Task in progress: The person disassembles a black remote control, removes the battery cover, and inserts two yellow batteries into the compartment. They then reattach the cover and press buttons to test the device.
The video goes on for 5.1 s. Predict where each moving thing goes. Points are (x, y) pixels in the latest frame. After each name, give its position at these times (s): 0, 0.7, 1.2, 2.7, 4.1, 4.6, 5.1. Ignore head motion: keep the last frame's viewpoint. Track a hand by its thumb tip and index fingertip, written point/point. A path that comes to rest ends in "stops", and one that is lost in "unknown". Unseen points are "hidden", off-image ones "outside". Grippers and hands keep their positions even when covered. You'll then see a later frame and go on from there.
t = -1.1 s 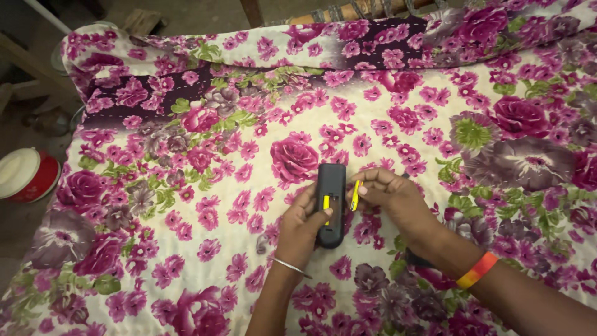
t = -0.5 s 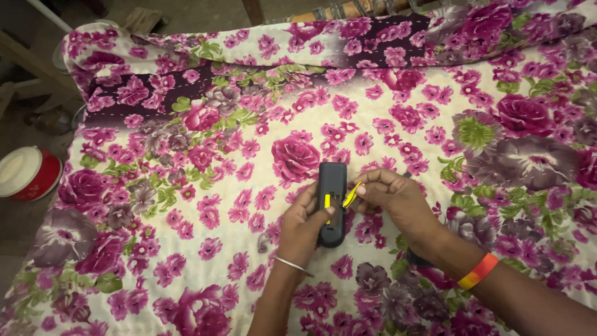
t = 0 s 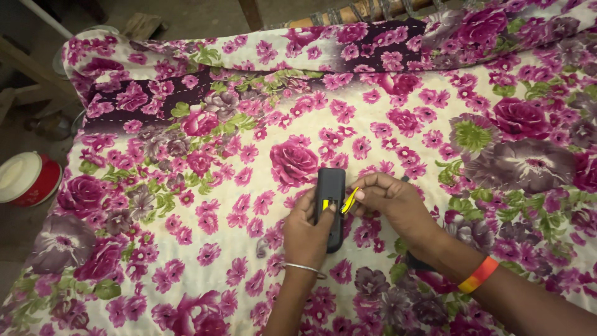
yellow battery: (350, 201) (348, 202) (355, 201) (349, 212) (344, 207) (343, 200) (334, 201)
yellow battery: (326, 209) (325, 208) (327, 213) (330, 203) hidden (337, 221) (337, 221)
left hand: (332, 207)/(322, 185) (332, 206)/(324, 185) (327, 206)/(326, 184) (342, 220)/(341, 204) (332, 218)/(337, 204) (323, 209)/(333, 198) (306, 208)/(318, 203)
right hand: (361, 192)/(351, 192) (359, 193)/(350, 192) (364, 191)/(352, 189) (362, 210)/(350, 209) (356, 201)/(348, 196) (357, 200)/(351, 192) (353, 200)/(345, 197)

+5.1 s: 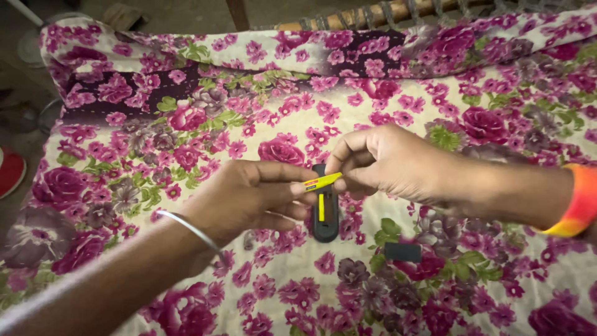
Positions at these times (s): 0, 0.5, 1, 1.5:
yellow battery: (322, 182) (328, 190) (321, 146) (329, 205)
left hand: (298, 187)/(308, 185) (308, 219)/(325, 213) (311, 183)/(311, 184) (314, 219)/(313, 210)
right hand: (339, 181)/(332, 179) (342, 183)/(336, 181) (327, 147)/(321, 140) (343, 203)/(342, 192)

